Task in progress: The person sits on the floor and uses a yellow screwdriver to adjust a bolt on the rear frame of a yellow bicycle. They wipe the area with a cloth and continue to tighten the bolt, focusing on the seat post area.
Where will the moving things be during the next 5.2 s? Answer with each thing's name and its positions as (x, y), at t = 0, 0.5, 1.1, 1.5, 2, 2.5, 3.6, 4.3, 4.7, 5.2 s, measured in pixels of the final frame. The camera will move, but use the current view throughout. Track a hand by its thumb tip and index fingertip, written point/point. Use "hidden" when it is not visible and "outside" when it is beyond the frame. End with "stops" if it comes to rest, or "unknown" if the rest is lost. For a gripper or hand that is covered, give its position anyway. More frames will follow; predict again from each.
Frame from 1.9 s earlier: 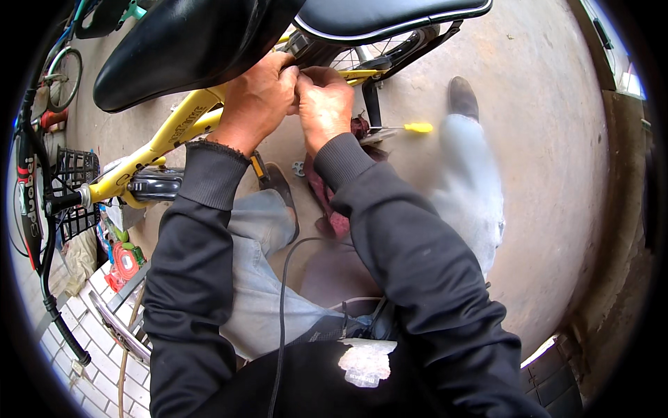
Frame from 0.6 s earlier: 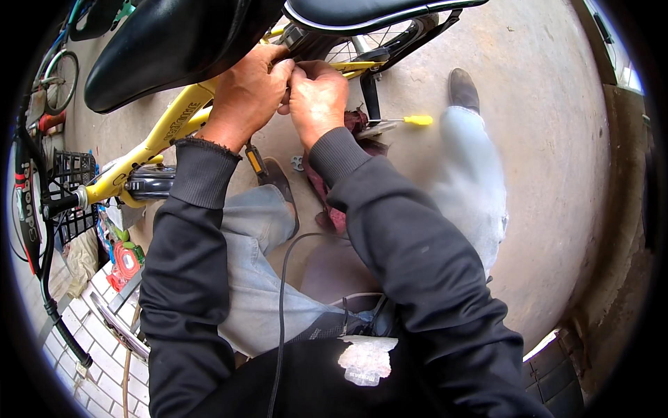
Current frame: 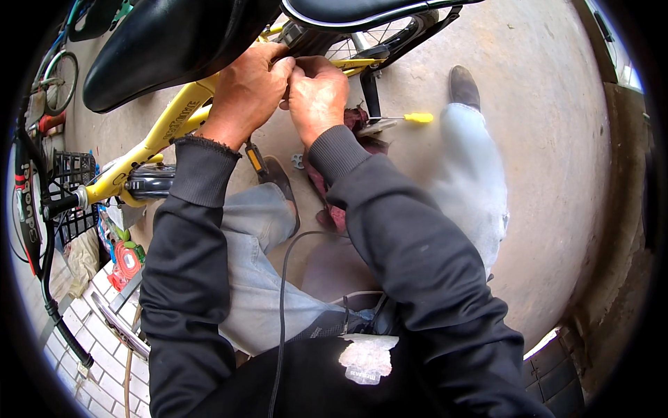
left hand: (289, 57)/(290, 52) (287, 57)/(290, 49) (274, 59)/(282, 49) (274, 61)/(284, 50) (271, 57)/(280, 49) (272, 56)/(278, 46) (264, 59)/(267, 44) (268, 58)/(274, 52) (274, 56)/(282, 47) (271, 57)/(282, 49)

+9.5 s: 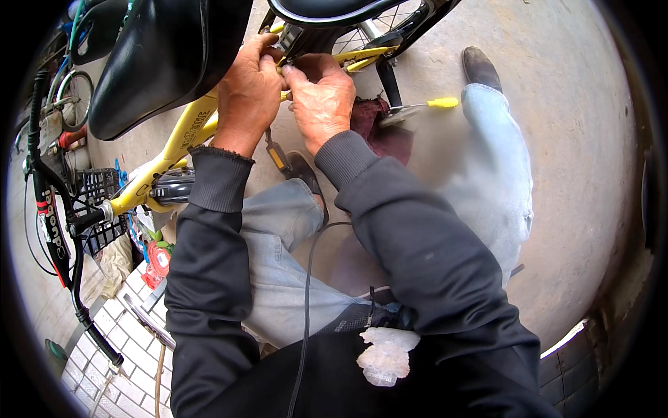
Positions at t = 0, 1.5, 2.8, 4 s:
yellow child's bicycle: (208, 102) (208, 102) (210, 126) (203, 115)
left hand: (269, 54)/(276, 39) (257, 94)/(258, 101) (221, 79)/(207, 77) (207, 59)/(185, 63)
right hand: (289, 68)/(297, 62) (320, 76)/(313, 67) outside unknown

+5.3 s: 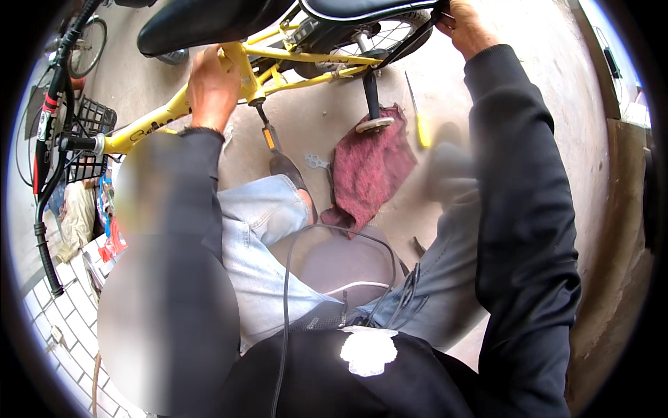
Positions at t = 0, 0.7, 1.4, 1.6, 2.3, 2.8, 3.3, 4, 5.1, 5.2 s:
yellow child's bicycle: (236, 57) (240, 50) (240, 50) (240, 50) (240, 50) (235, 48) (247, 43) (249, 50) (248, 96) (249, 91)
left hand: (233, 60)/(222, 43) (318, 126)/(311, 125) (317, 115)/(306, 117) (309, 111)/(300, 114) (295, 130)/(296, 131) (262, 90)/(259, 92) (287, 99)/(285, 101) (154, 82)/(153, 82) (171, 98)/(169, 96) (171, 96)/(170, 96)
right hand: outside outside (550, 15)/(526, 5) (540, 7)/(515, 0) (515, 18)/(505, 22) (482, 2)/(473, 2) outside/(434, 0) (348, 66)/(354, 46) (334, 98)/(351, 94) (340, 98)/(354, 93)

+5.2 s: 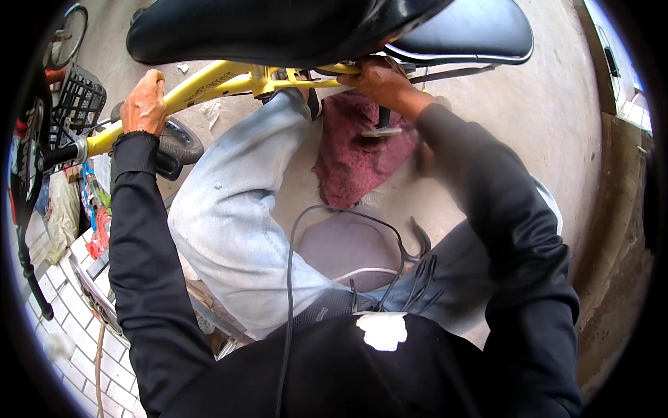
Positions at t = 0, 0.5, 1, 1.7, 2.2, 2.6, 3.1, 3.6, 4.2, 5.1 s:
yellow child's bicycle: (242, 71) (254, 51) (262, 59) stops
left hand: (157, 80)/(156, 80) (216, 93)/(223, 87) (319, 40)/(321, 35) (320, 40)/(322, 34) (314, 41)/(317, 35) stops
right hand: (341, 80)/(355, 75) (364, 81)/(371, 77) (349, 79)/(345, 81) (334, 64)/(328, 65) (327, 64)/(324, 61) (322, 63)/(322, 60) stops

